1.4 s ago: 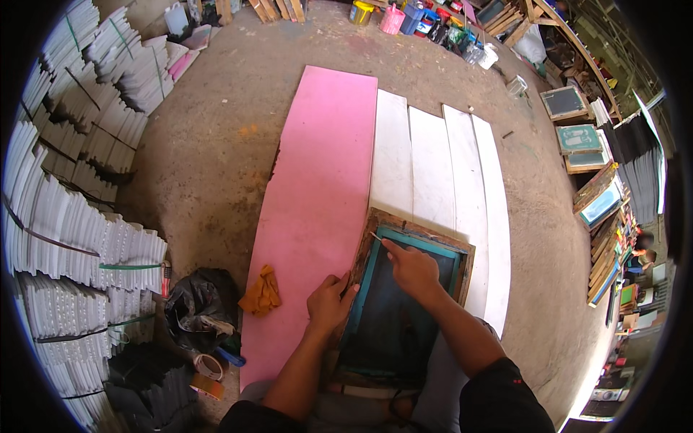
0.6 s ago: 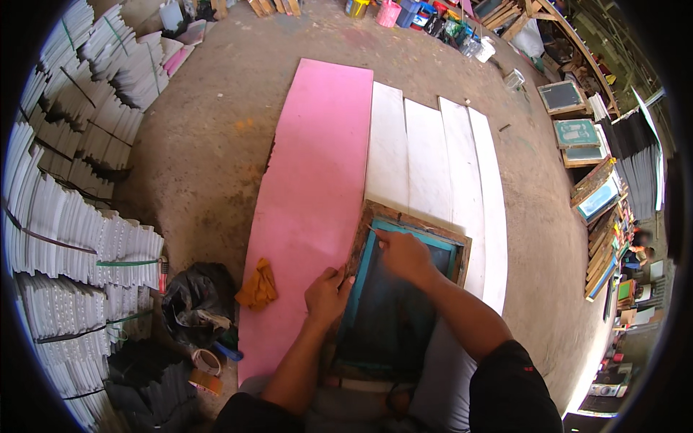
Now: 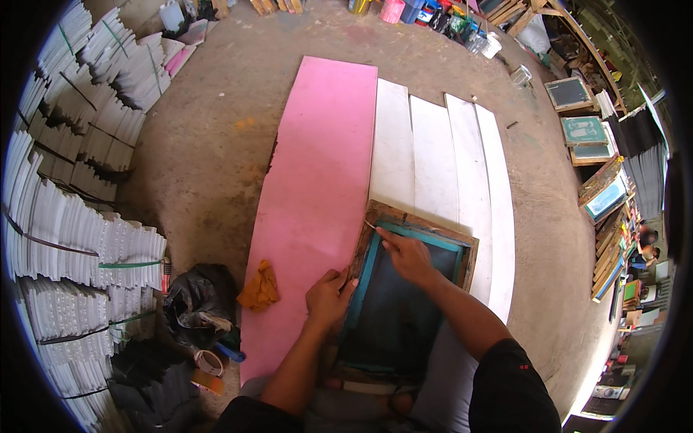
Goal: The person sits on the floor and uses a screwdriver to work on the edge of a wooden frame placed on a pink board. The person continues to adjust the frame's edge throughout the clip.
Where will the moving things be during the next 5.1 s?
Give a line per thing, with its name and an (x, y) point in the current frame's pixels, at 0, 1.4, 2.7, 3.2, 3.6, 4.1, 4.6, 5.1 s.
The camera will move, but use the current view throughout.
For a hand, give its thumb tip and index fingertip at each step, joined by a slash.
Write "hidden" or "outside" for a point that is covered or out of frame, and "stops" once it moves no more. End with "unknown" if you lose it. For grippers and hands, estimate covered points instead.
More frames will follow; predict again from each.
red-handled screwdriver: (379, 232) (382, 237) (383, 234) (385, 244) stops
right hand: (384, 244)/(379, 227) (391, 254)/(384, 237) (390, 247)/(384, 232) (392, 257)/(386, 240) (392, 261)/(384, 243) (385, 261)/(380, 243) (394, 256)/(388, 242) (394, 261)/(386, 244)

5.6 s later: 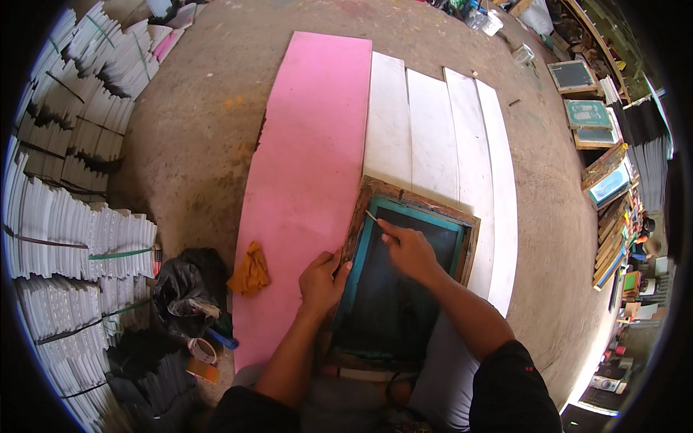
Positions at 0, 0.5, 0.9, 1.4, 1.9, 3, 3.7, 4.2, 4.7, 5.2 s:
red-handled screwdriver: (379, 222) (377, 219) (381, 226) (379, 227) (377, 226) (380, 230) (376, 229) (377, 231) (383, 235) (377, 234)
right hand: (384, 238)/(378, 219) (381, 232)/(377, 213) (389, 241)/(384, 222) (392, 247)/(382, 226) (384, 242)/(377, 225) (389, 246)/(381, 229) (387, 252)/(380, 231) (380, 247)/(375, 225) (387, 236)/(379, 226) (387, 253)/(380, 234)

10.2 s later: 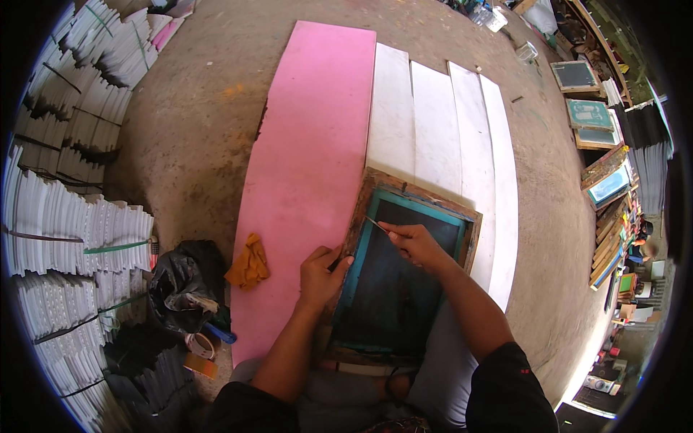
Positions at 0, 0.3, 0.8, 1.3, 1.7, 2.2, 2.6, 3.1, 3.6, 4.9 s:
right hand: (387, 235)/(380, 218) (387, 238)/(378, 219) (391, 231)/(382, 219) (386, 251)/(379, 233) (386, 252)/(380, 234) (386, 253)/(378, 231) (388, 256)/(379, 233) (383, 254)/(373, 233) (375, 250)/(374, 231) (378, 255)/(373, 232)

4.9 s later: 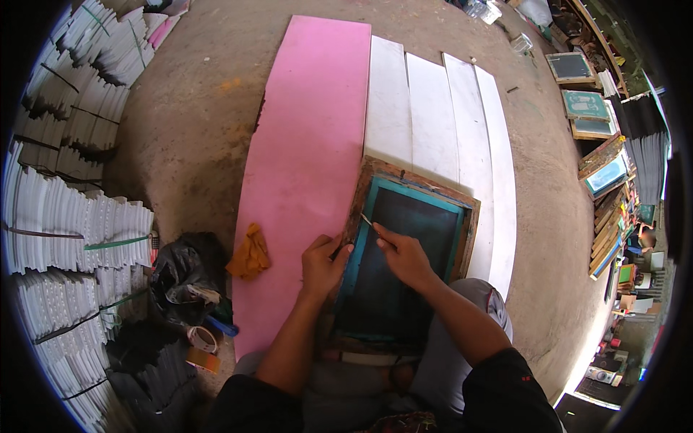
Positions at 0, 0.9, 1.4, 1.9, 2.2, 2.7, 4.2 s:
right hand: (379, 243)/(373, 220) (382, 235)/(374, 218) (386, 223)/(373, 223) (387, 241)/(381, 222) (383, 243)/(376, 224) (385, 240)/(377, 222) (380, 238)/(373, 218)

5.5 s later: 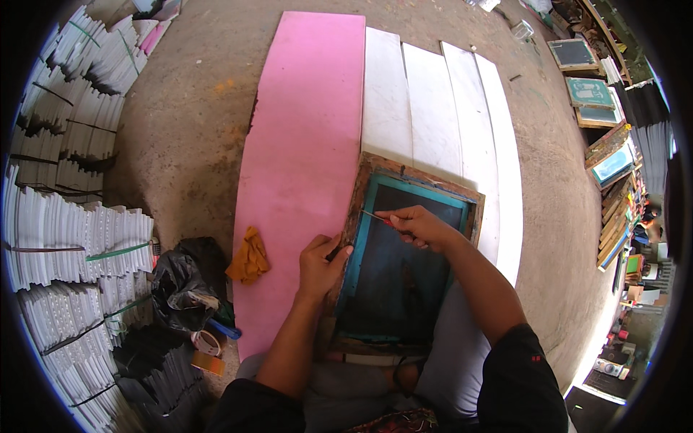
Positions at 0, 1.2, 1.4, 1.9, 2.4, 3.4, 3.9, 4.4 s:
red-handled screwdriver: (386, 221) (371, 229) (370, 228) (380, 237) (376, 233) (371, 234) (369, 231) (378, 233)
left hand: (350, 249)/(344, 231) (350, 249)/(343, 233) (347, 248)/(341, 232) (350, 250)/(343, 233) (350, 249)/(341, 233) (354, 262)/(343, 255) (351, 262)/(339, 253) (352, 262)/(340, 251)
right hand: (388, 219)/(377, 216) (379, 253)/(371, 230) (377, 249)/(372, 230) (388, 235)/(372, 233) (386, 248)/(378, 232) (380, 259)/(373, 237) (381, 249)/(373, 229) (388, 247)/(380, 230)

